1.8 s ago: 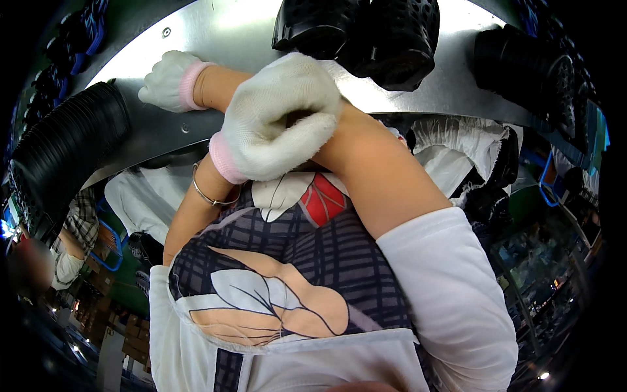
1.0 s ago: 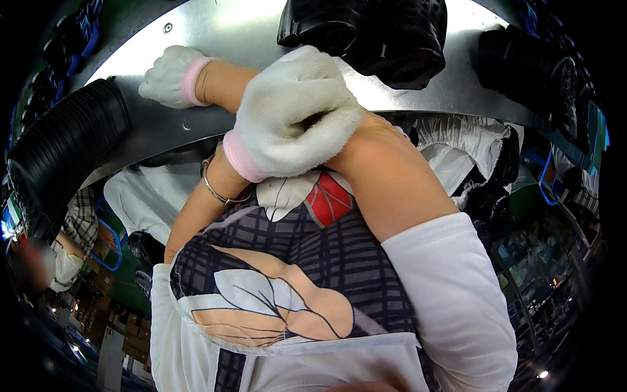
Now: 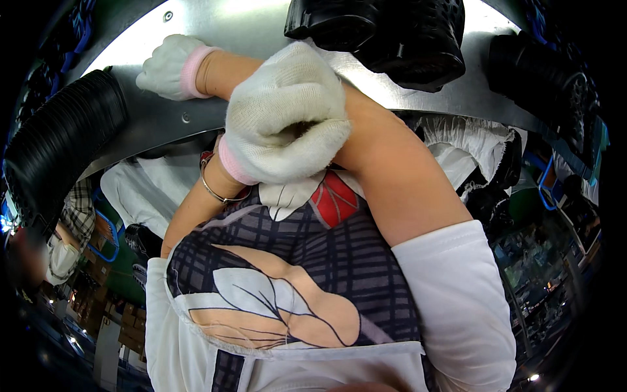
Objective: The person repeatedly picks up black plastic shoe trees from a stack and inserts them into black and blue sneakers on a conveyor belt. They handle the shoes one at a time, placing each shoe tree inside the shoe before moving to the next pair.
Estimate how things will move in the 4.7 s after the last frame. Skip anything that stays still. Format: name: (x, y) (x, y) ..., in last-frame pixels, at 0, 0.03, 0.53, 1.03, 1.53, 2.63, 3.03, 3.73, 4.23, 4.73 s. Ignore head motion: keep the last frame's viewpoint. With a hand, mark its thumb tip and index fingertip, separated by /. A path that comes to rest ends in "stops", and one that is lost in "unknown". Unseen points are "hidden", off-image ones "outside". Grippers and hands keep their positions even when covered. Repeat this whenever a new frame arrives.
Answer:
black perforated plastic shoe tree: (427, 31) (427, 31) (427, 31) (427, 31) (427, 31) (427, 31) (427, 31) (418, 23) outside outside
left hand: (338, 125)/(327, 130) (341, 124)/(331, 128) (356, 110)/(356, 109) (343, 112)/(341, 113) (369, 103)/(369, 104) outside outside outside unknown
right hand: (161, 82)/(165, 78) (160, 83)/(165, 79) (160, 83)/(164, 80) (161, 81)/(164, 78) (160, 83)/(165, 78) (252, 138)/(240, 118) (419, 82)/(431, 46) (412, 78)/(434, 54) (460, 55)/(497, 18) outside

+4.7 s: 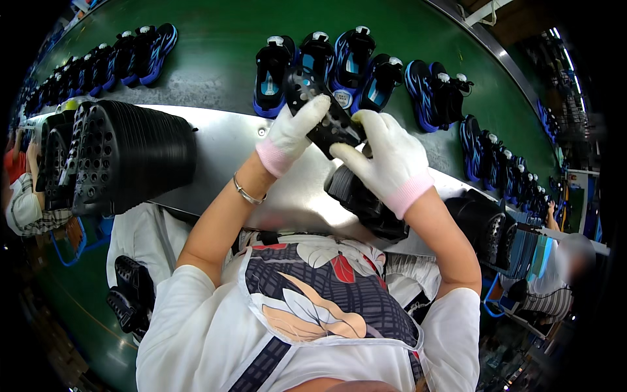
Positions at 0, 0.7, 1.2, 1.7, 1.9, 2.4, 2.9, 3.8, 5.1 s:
black perforated plastic shoe tree: (321, 113) (344, 90) (321, 76) hidden hidden hidden hidden hidden hidden
black perforated plastic shoe tree: (355, 188) (355, 188) (355, 188) (355, 188) (355, 188) (355, 188) (355, 188) (385, 186) (345, 103)
black and blue sneaker: (272, 76) (272, 76) (272, 76) (272, 76) (272, 76) (237, 63) (223, 69) stops
black and blue sneaker: (313, 57) (313, 57) (309, 65) (305, 67) (303, 63) (289, 59) (264, 60) stops
black and blue sneaker: (351, 61) (351, 61) (351, 61) (351, 61) (351, 61) (351, 61) (339, 80) (337, 89) (319, 71)
black and blue sneaker: (378, 83) (378, 83) (378, 83) (378, 83) (378, 83) (361, 80) (373, 87) (362, 71) (362, 71)
left hand: (322, 95)/(337, 95) (324, 102)/(321, 90) (335, 115)/(328, 108) (330, 117)/(321, 113) (327, 114)/(316, 110) (295, 75)/(291, 62) (348, 117)/(340, 105) (340, 141)/(341, 123) (330, 120)/(330, 106)
right hand: (339, 150)/(363, 131) (349, 91)/(368, 101) (333, 96)/(331, 89) (323, 94)/(317, 81) (322, 95)/(318, 86) (346, 106)/(360, 101) (398, 122)/(401, 114) (380, 217)/(394, 204) (357, 105)/(375, 105)

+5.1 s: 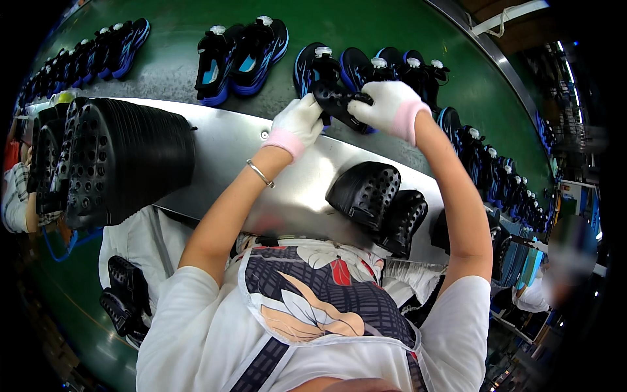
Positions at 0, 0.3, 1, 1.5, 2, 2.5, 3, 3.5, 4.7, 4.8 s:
black perforated plastic shoe tree: (341, 105) (326, 83) hidden hidden hidden hidden hidden hidden hidden hidden
black perforated plastic shoe tree: (405, 221) (405, 221) (405, 221) (405, 221) (405, 221) (406, 215) (385, 196) (333, 128) (349, 90) (346, 84)
black and blue sneaker: (315, 71) (311, 70) (304, 73) (298, 70) (278, 68) (270, 64) stops
black and blue sneaker: (360, 73) (360, 73) (360, 73) (360, 73) (360, 73) (360, 73) (360, 73) (360, 73) (319, 65) (321, 66)
left hand: (325, 121)/(325, 107) (327, 118)/(328, 108) (325, 127)/(320, 122) (321, 120)/(315, 115) (287, 94)/(283, 78) (333, 138)/(340, 116) (373, 158)/(397, 176) (325, 128)/(346, 122) (344, 112)/(339, 100) (346, 111)/(341, 101)
right hand: (354, 108)/(371, 108) (333, 90)/(347, 91) (334, 105)/(327, 95) (317, 85)/(315, 79) (414, 194)/(415, 188) (396, 250)/(410, 239) (390, 251)/(408, 230) (352, 185)/(365, 172) (359, 86)/(380, 95) (352, 79)/(372, 88)

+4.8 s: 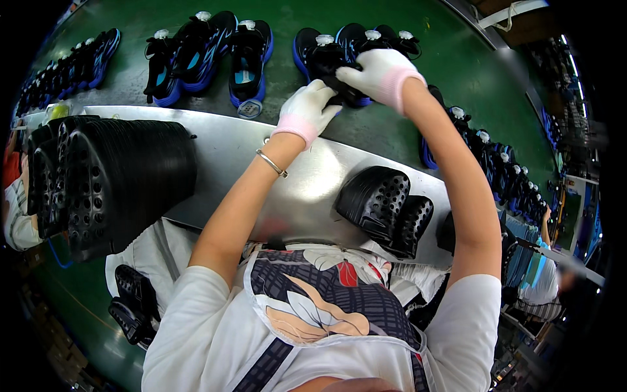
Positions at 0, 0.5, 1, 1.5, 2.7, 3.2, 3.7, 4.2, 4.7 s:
black perforated plastic shoe tree: (384, 203) (384, 203) (384, 203) (397, 205) (406, 215) (362, 177) (363, 117) hidden hidden
black and blue sneaker: (316, 57) (308, 45) (310, 53) (295, 51) (284, 69) stops
black and blue sneaker: (359, 44) (359, 44) (359, 44) (359, 44) (359, 44) (359, 44) (359, 44) (333, 67) (329, 61)
left hand: (340, 109)/(335, 97) (314, 105)/(307, 95) (328, 106)/(312, 97) (314, 89)/(308, 63) (370, 140)/(367, 109) (364, 141)/(374, 140) (346, 118)/(342, 105) (355, 116)/(344, 107) (341, 122)/(326, 115)
right hand: (344, 75)/(368, 83) (304, 79)/(302, 69) (311, 74)/(311, 63) (394, 219)/(403, 201) (405, 248)/(423, 231) (381, 218)/(393, 183) (375, 142)/(393, 143) (355, 90)/(357, 88) (341, 102)/(333, 89)

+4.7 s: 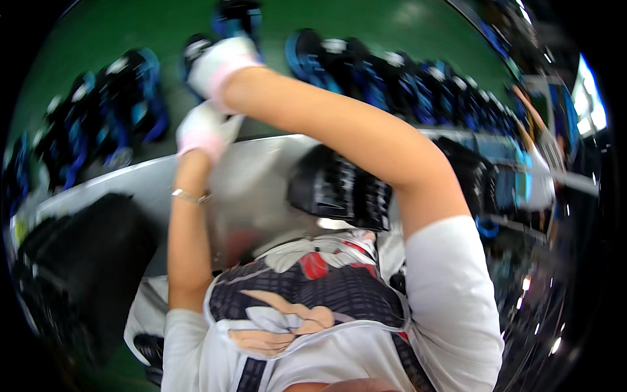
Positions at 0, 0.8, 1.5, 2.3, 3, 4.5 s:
black perforated plastic shoe tree: (373, 201) (373, 201) (394, 181) (409, 187) (300, 187) hidden
black and blue sneaker: (199, 63) (213, 26) (221, 41) (148, 76) stops
black and blue sneaker: (238, 20) (238, 20) (238, 20) (250, 68) (274, 89) (231, 56)
left hand: (239, 114)/(225, 113) (197, 95)/(186, 88) (230, 54)/(226, 33) (247, 93)/(234, 72) (283, 177)/(303, 144) (265, 110)/(249, 110)
right hand: (226, 97)/(216, 87) (276, 140)/(284, 137) (356, 221)/(370, 201) (375, 230)/(386, 210) (334, 228)/(345, 199) (249, 83)/(244, 74)

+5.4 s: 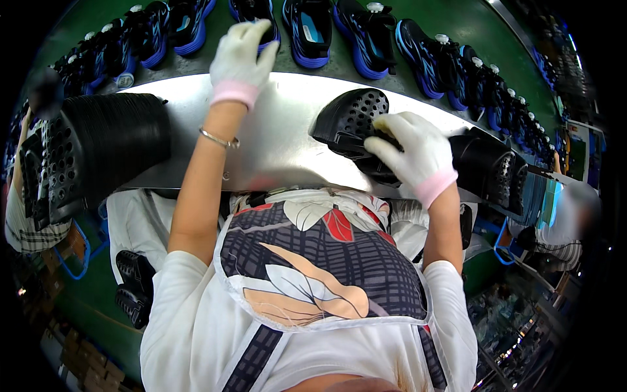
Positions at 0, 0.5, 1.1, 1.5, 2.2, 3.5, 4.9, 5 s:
black perforated plastic shoe tree: (360, 122) (357, 122) (370, 134) (325, 93) (311, 27) hidden hidden hidden
black perforated plastic shoe tree: hidden hidden hidden hidden (406, 161) (406, 161) (402, 125) (365, 112)
black and blue sneaker: (255, 20) (214, 13) stops
black and blue sneaker: (309, 29) (309, 29) (309, 29) (309, 29) (288, 13) (272, 12) (255, 12) (255, 12)
left hand: (275, 46)/(269, 27) (329, 126)/(325, 115) (358, 93)/(359, 103) (332, 65)/(332, 57) (315, 57)/(308, 50) (301, 55)/(292, 48) (370, 103)/(377, 96) (356, 84)/(385, 101)
right hand: (371, 143)/(380, 127) (361, 156)/(371, 138) (390, 175)/(400, 158) (340, 136)/(358, 114) (324, 24)/(345, 23) (283, 29)/(296, 24) (416, 176)/(433, 147) (388, 165)/(399, 133)

